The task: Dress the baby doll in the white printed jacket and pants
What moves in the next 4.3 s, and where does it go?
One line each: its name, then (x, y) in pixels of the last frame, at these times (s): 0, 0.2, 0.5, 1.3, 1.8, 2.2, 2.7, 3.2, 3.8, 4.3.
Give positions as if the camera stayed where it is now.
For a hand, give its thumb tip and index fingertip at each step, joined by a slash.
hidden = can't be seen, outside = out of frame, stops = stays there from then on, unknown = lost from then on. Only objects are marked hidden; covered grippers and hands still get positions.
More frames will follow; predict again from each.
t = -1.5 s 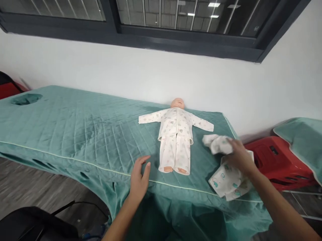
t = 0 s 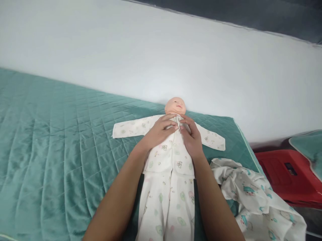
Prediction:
cream jacket with pale print: (171, 147) (171, 150) (170, 153) (170, 155) (171, 156) (151, 137) (145, 136) (141, 136) (141, 141) (145, 141)
left hand: (179, 127)/(179, 131) (179, 130)/(176, 131) (177, 141)/(176, 142) (174, 146)/(174, 147) (175, 146)/(171, 148) (148, 118)/(150, 122) (140, 119)/(141, 118) (137, 124)/(140, 119) (138, 123)/(139, 124) (130, 127)/(137, 122)
right hand: (183, 127)/(180, 123) (182, 129)/(176, 122) (178, 137)/(178, 119) (172, 146)/(175, 142) (175, 142)/(175, 146) (195, 123)/(194, 124) (202, 129)/(200, 123) (204, 132)/(199, 126) (145, 127)/(144, 123) (158, 119)/(155, 118)

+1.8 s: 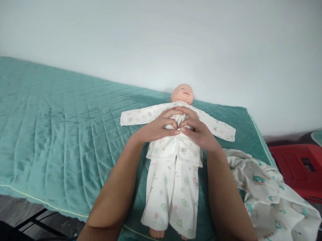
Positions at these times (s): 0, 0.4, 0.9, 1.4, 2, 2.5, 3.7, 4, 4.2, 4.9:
baby doll: (178, 137) (178, 137) (178, 137) (178, 137) (180, 136) (183, 136) (177, 137) (174, 127) (172, 125) (164, 124)
cream jacket with pale print: (176, 143) (156, 124) (151, 124) (146, 124) (147, 129) (150, 129) (205, 129) (207, 135) (207, 133) (201, 135)
left hand: (181, 133)/(177, 135) (154, 104)/(155, 109) (145, 106)/(146, 106) (143, 111)/(146, 107) (143, 110)/(145, 112) (136, 114)/(142, 110) (199, 121)/(200, 122) (210, 120)/(209, 118) (204, 117)/(205, 116) (194, 114)/(198, 110)
right hand: (181, 128)/(180, 132) (203, 110)/(201, 111) (210, 118)/(208, 111) (212, 121)/(207, 115) (151, 115)/(149, 111) (164, 106)/(161, 105) (209, 125)/(209, 113) (214, 121)/(214, 114) (218, 124)/(221, 113) (218, 124)/(219, 116)

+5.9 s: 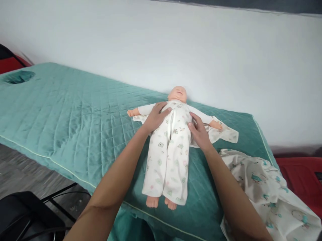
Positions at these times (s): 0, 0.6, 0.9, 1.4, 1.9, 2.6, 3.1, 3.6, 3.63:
baby doll: (174, 127) (180, 123) (180, 120) stops
cream pants with pale print: (169, 154) (174, 147) (173, 151) (172, 157) (173, 159) (174, 150) (173, 162) (174, 168) (174, 168)
left hand: (171, 109)/(170, 104) (184, 104)/(181, 100) (183, 113)/(180, 109) (178, 120)/(179, 120) (162, 131)/(161, 130) (167, 127)/(168, 126) (169, 150)/(168, 143) (168, 196)/(163, 181) (168, 200)/(163, 182)
right hand: (189, 123)/(191, 114) (190, 123)/(197, 110) (188, 125)/(198, 110) (184, 128)/(190, 129) (190, 137)/(201, 144) (189, 143)/(191, 138) (183, 171)/(188, 171) (177, 187)/(182, 178) (178, 188)/(183, 179)

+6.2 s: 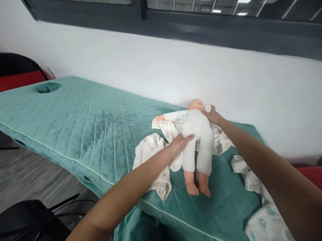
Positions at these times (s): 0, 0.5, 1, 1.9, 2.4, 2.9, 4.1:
baby doll: (196, 131) (161, 115) (135, 110) (136, 113) stops
cream jacket with pale print: (217, 139) (217, 139) (217, 139) (201, 138) (308, 234) outside outside
cream pants with pale print: (152, 161) (152, 161) (152, 161) (176, 184) hidden hidden outside
left hand: (196, 135)/(197, 142) (156, 111)/(161, 122) (126, 110)/(128, 116) (175, 180)/(184, 179) unknown
right hand: (200, 110)/(212, 106) (170, 97)/(180, 97) (150, 98)/(157, 96) (209, 126)/(208, 128) unknown

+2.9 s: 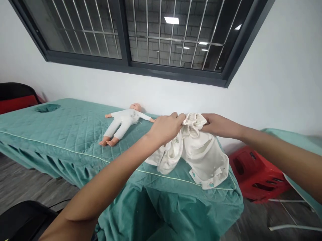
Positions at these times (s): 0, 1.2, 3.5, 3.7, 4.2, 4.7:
cream jacket with pale print: (202, 153) (11, 208) (25, 225) stops
cream pants with pale print: (170, 151) (5, 197) (23, 225) stops
white jacket with teal print: (204, 152) (204, 152) (209, 152) (210, 151) (172, 137) (162, 149)
white pants with teal print: hidden hidden (207, 174) (211, 174) (195, 163) (191, 135)
left hand: (181, 123)/(179, 121) (8, 214)/outside (65, 197)/(61, 196) (103, 173)/(101, 170) (171, 151)/(167, 139) (155, 142)/(158, 144)
right hand: (196, 131)/(193, 127) (161, 162)/(162, 162) (206, 163)/(209, 157) (211, 157)/(217, 150) (173, 141)/(173, 141) (182, 122)/(190, 126)

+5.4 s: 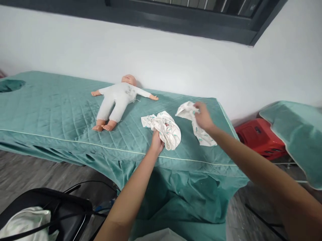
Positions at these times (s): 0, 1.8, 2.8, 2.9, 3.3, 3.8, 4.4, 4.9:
white jacket with teal print: (165, 129) (170, 124) (162, 133) (162, 133) (171, 137) (182, 150) (168, 173) (163, 164)
white pants with teal print: (197, 123) (234, 132) (226, 133) (226, 134) (295, 188) stops
left hand: (163, 125)/(166, 125) (175, 98)/(176, 101) (164, 113)/(165, 115) (165, 113)/(166, 116) (188, 117)/(189, 117) (172, 112)/(191, 104) (196, 125)/(204, 117) (195, 133)/(180, 142)
right hand: (196, 112)/(194, 105) (230, 118)/(237, 108) (226, 132)/(229, 129) (224, 133)/(229, 127) (186, 131)/(188, 112) (229, 120)/(219, 122) (226, 132)/(218, 129) (181, 136)/(180, 133)

